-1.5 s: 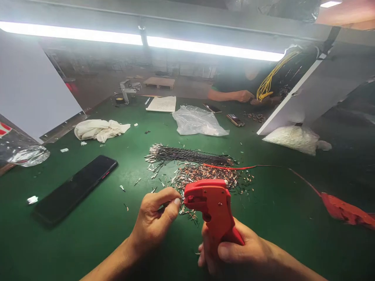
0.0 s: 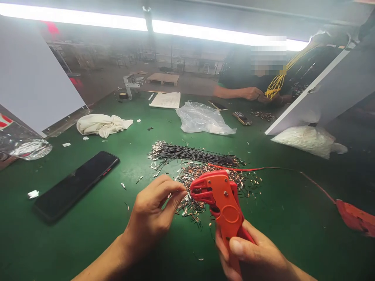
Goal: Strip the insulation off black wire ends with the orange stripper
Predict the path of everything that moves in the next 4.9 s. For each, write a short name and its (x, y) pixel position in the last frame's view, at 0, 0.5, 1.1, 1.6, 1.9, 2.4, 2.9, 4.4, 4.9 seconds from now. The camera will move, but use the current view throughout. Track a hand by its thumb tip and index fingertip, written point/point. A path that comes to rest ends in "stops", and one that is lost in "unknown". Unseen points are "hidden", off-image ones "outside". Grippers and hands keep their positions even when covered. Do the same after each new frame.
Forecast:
orange and red wire stripper: (227, 209) (227, 212) (226, 215) (226, 217) (228, 222) (229, 217) (229, 220) (238, 186) (240, 187)
black wire with metal terminal: (188, 192) (190, 191) (188, 195) (186, 201) (184, 196) (187, 199) (186, 202) (208, 213) (210, 215)
left hand: (182, 193)/(185, 197) (188, 190)/(182, 198) (188, 192)/(178, 202) (189, 199)/(179, 207) (185, 195)/(177, 202) (184, 202)/(176, 208) (186, 202)/(178, 207) (196, 213)/(203, 220) (199, 216)/(204, 222)
right hand: (232, 246)/(226, 263) (232, 253)/(217, 258) (233, 262)/(214, 257) (235, 268)/(227, 277) outside/(227, 276) (243, 268)/(221, 268) (240, 273)/(226, 276) (224, 214)/(220, 201) (222, 215)/(220, 204)

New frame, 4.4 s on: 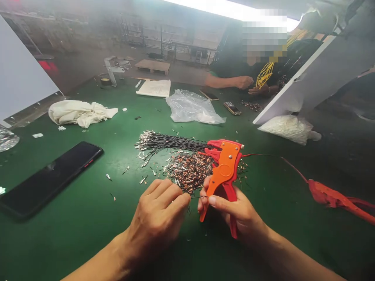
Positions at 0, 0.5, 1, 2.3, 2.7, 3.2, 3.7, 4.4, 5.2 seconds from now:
orange and red wire stripper: (224, 171) (226, 171) (228, 172) (219, 201) (219, 200) (215, 196) (217, 201) (212, 190) (197, 199)
black wire with metal terminal: (195, 197) (197, 199) (199, 201) (176, 183) (177, 183) (177, 182) (178, 186) (176, 179) (172, 176)
left hand: (183, 199)/(190, 205) (186, 202)/(191, 207) (189, 208)/(198, 208) (168, 189)/(173, 192) (168, 189)/(174, 192) (171, 190)/(177, 190) (173, 191)/(181, 194) (173, 182)/(174, 189) (166, 180)/(172, 179)
right hand: (210, 198)/(207, 187) (208, 199)/(207, 189) (206, 195)/(207, 189) (220, 252)/(204, 234) (222, 249)/(208, 239) (221, 245)/(207, 236) (219, 247)/(210, 245) (211, 217)/(213, 232) (202, 206)/(203, 193)

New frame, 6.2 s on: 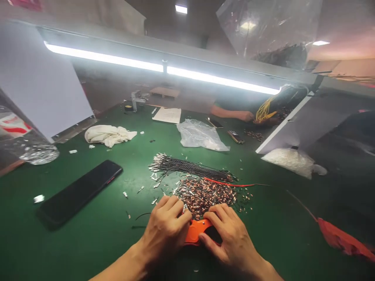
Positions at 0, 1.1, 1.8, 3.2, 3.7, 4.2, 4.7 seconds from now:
orange and red wire stripper: (200, 232) (204, 240) (212, 231) (212, 231) (212, 231) (212, 231) (203, 232)
black wire with metal terminal: (146, 214) (147, 217) (157, 210) (204, 216) (162, 216) (153, 227) (181, 189)
left hand: (188, 214)/(187, 225) (187, 211)/(188, 223) (193, 216)/(200, 219) (202, 220)/(199, 233) (202, 222)/(201, 234) (191, 212)/(200, 210) (176, 193)/(179, 193)
right hand: (205, 234)/(206, 225) (207, 223)/(205, 218) (213, 218)/(206, 216) (217, 212)/(214, 214) (219, 204)/(214, 205) (220, 205)/(213, 202) (211, 262)/(205, 218)

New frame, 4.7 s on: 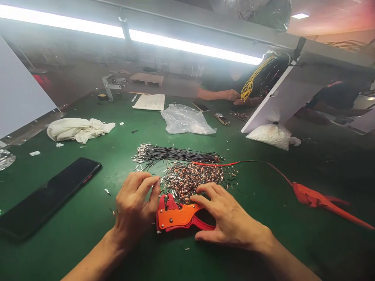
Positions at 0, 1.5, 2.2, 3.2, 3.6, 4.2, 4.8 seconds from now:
orange and red wire stripper: (186, 216) (201, 178) (198, 186) (202, 189) (197, 197) (201, 194) (202, 196)
black wire with metal terminal: (162, 178) (147, 230) (191, 212) (180, 201) (183, 201) (186, 199) (186, 202)
left hand: (157, 183)/(159, 183) (197, 236)/(204, 242) (180, 214)/(186, 215) (176, 210)/(183, 208) (176, 204)/(181, 207) (178, 206)/(186, 209) (179, 206)/(188, 212)
right hand: (198, 239)/(190, 201) (211, 220)/(190, 194) (220, 233)/(193, 211) (227, 242)/(193, 215) (219, 235)/(190, 230) (216, 228)/(200, 231) (210, 219)/(203, 238)

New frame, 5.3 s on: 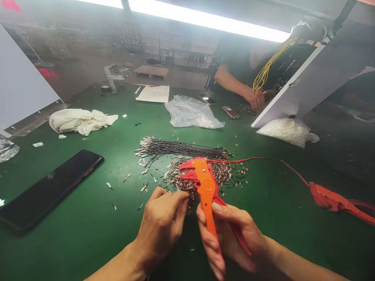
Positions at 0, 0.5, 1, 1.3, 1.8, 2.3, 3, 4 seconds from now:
orange and red wire stripper: (207, 187) (220, 180) (218, 182) (216, 188) (227, 180) (224, 178) (218, 196) (215, 207)
black wire with metal terminal: (195, 211) (199, 223) (206, 219) (204, 224) (188, 212) (166, 228) (131, 177) (148, 175)
left hand: (184, 199)/(189, 201) (197, 225)/(208, 222) (194, 226)/(205, 217) (192, 227)/(202, 216) (204, 244)/(196, 246) (196, 218)/(207, 215) (156, 176)/(161, 186) (164, 175)/(158, 194)
right hand: (211, 202)/(205, 221) (212, 212)/(206, 201) (210, 218)/(204, 205) (205, 224)/(202, 217) (213, 213)/(208, 201) (215, 217)/(207, 204) (224, 249)/(203, 231) (220, 265)/(206, 251)

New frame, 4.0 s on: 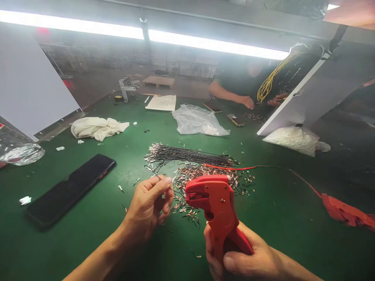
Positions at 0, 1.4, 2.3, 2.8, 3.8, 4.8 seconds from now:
orange and red wire stripper: (222, 212) (226, 204) (224, 209) (223, 211) (223, 211) (223, 205)
black wire with metal terminal: (159, 178) (178, 186) (187, 191) (185, 193) stops
left hand: (174, 179)/(168, 197) (185, 194)/(184, 182) (180, 196)/(185, 201) (180, 194)/(181, 211) (178, 197)/(178, 215) (178, 197)/(181, 202)
right hand: (228, 267)/(214, 255) (234, 243)/(228, 259) (234, 254)/(221, 268) (232, 261)/(216, 266) (234, 256)/(218, 263) (228, 236)/(219, 249)

